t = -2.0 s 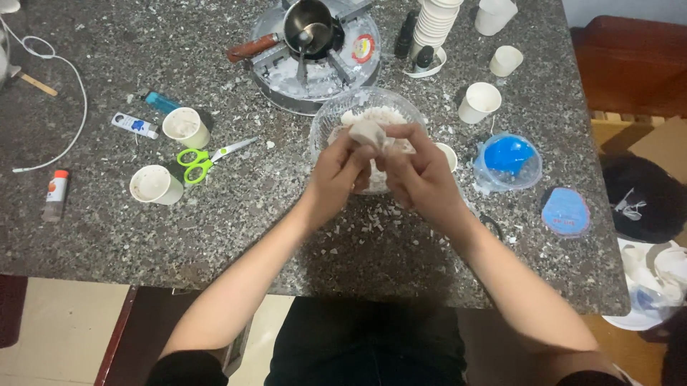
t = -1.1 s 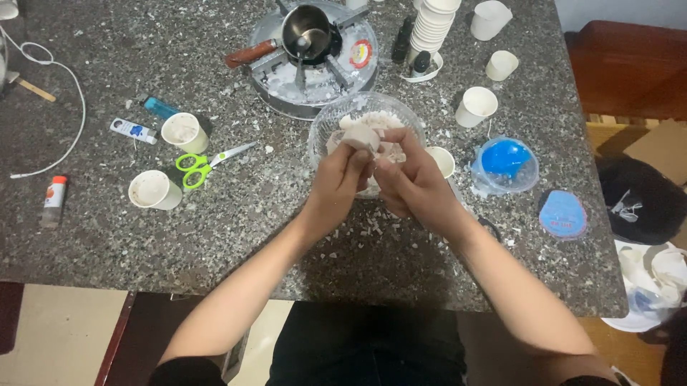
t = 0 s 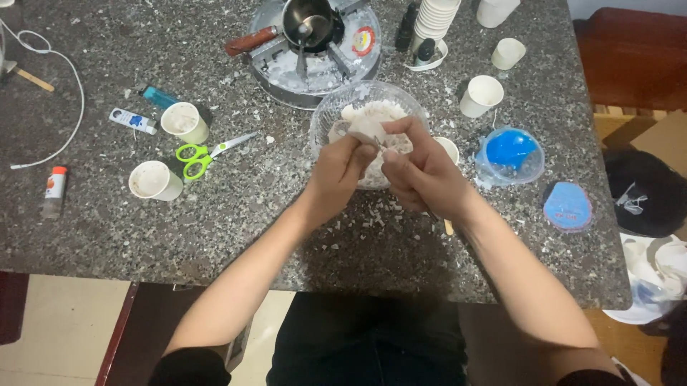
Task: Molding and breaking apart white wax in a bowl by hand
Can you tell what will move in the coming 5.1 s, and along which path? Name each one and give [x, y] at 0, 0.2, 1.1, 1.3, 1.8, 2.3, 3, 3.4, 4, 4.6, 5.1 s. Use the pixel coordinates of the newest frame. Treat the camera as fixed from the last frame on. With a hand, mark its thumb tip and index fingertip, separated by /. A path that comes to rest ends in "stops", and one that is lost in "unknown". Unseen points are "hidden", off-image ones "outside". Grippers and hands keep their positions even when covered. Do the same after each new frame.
thin metal scraping tool: [381, 145] [385, 138] [379, 143] [386, 132] [377, 149] [382, 142] [375, 135] [387, 118] [379, 135] stops
left hand: [369, 143]/[374, 159] [373, 145]/[378, 162] [369, 142]/[371, 163] [370, 136]/[375, 155] [371, 138]/[373, 138] [374, 145]/[376, 150] [366, 135]/[376, 136] [364, 131]/[372, 133] [364, 134]/[371, 142] [373, 139]/[371, 146] [372, 141]/[371, 148]
right hand: [389, 154]/[379, 137] [395, 143]/[389, 133] [390, 151]/[379, 132] [394, 141]/[383, 132] [387, 158]/[379, 118] [390, 152]/[380, 133] [385, 141]/[365, 118] [401, 129]/[376, 108] [391, 140]/[375, 118] [390, 142]/[376, 122] [391, 143]/[379, 129]

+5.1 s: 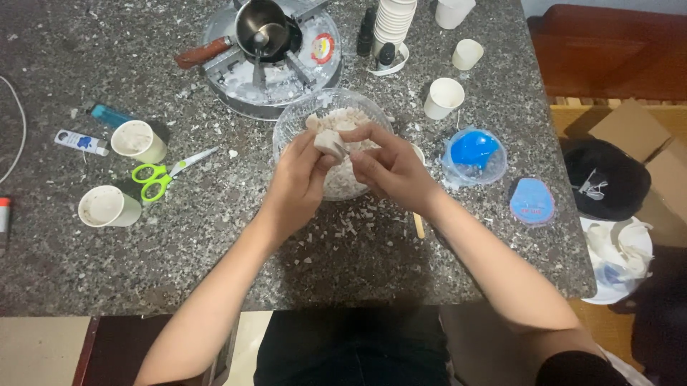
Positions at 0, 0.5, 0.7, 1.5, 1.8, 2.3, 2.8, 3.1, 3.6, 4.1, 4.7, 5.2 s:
right hand: [356, 155]/[343, 142] [349, 159]/[340, 142] [352, 156]/[341, 142] [356, 157]/[337, 134] [351, 160]/[336, 142] [359, 152]/[340, 134] [359, 163]/[342, 144] [360, 160]/[343, 148] [358, 159]/[342, 140] [362, 153]/[341, 131] [360, 167]/[342, 144] [371, 152]/[357, 145]

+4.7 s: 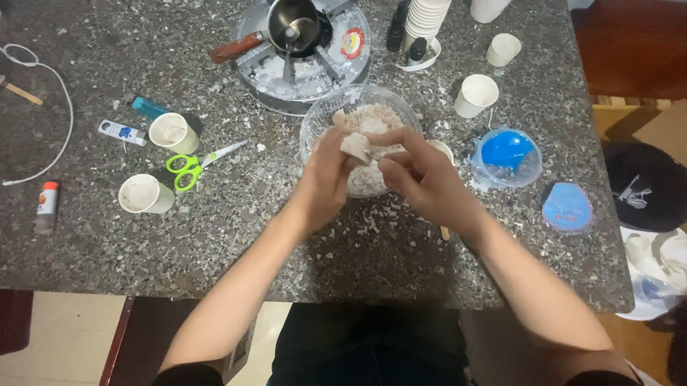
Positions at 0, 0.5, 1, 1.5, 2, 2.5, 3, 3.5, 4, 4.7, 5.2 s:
white wax chunk: [355, 147] [355, 138] [355, 151] [361, 162] [358, 154] [352, 116] [359, 130] [353, 132] [357, 136] [359, 128] [351, 126]
thin metal scraping tool: [372, 155] [382, 136] [377, 145] [373, 154] [370, 148] [355, 133] [371, 132] hidden hidden hidden [357, 140]
left hand: [363, 156]/[368, 153] [364, 157]/[361, 160] [345, 152]/[366, 169] [357, 162]/[389, 154] [343, 158]/[373, 133] [333, 115]/[356, 151] [346, 128]/[372, 152] [338, 135]/[369, 152] [339, 137]/[371, 153] [346, 132]/[362, 146] [339, 128]/[355, 120]
right hand: [387, 163]/[371, 139] [400, 147]/[386, 140] [379, 174]/[367, 140] [381, 164]/[377, 148] [374, 158]/[361, 139] [365, 137]/[348, 103] [380, 133]/[357, 114] [370, 160]/[360, 108] [374, 164]/[358, 110] [384, 137]/[363, 117] [365, 150]/[358, 112]

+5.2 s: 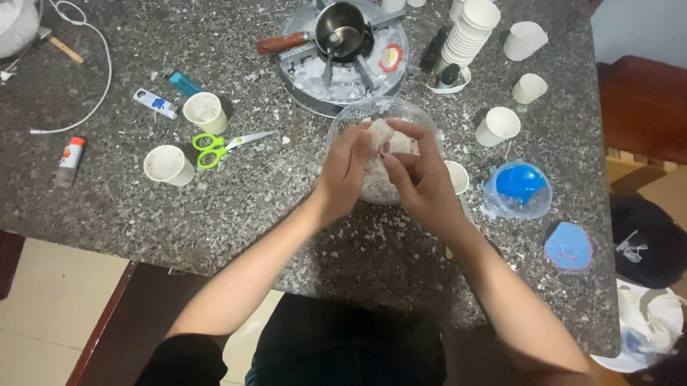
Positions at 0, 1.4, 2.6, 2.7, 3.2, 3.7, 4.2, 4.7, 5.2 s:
white wax chunk: [379, 135] [386, 138] [387, 146] [387, 144] [389, 144] [381, 137] [389, 153] [380, 136] [382, 139]
thin metal scraping tool: [384, 149] [394, 146] [394, 149] [394, 148] [400, 146] [395, 139] [405, 142] [398, 142] [400, 146]
left hand: [369, 135]/[382, 131] [377, 136]/[399, 131] [380, 147]/[400, 121] [373, 149]/[392, 127] [380, 146]/[395, 125] [365, 137]/[394, 130] [383, 152]/[409, 141] [376, 142]/[386, 117] [383, 154]/[383, 112]
right hand: [391, 159]/[389, 124] [401, 149]/[395, 124] [401, 157]/[395, 132] [400, 155]/[393, 134] [408, 144]/[399, 137] [407, 147]/[392, 123] [405, 144]/[398, 133] [410, 149]/[397, 119] [413, 152]/[398, 126]

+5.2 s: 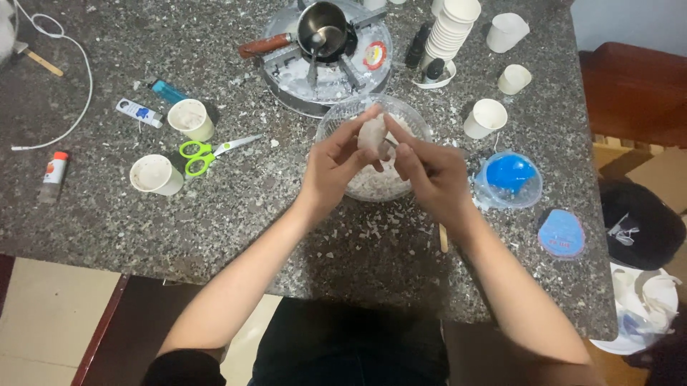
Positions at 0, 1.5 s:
right hand: [404, 147]/[388, 122] [392, 155]/[391, 136]

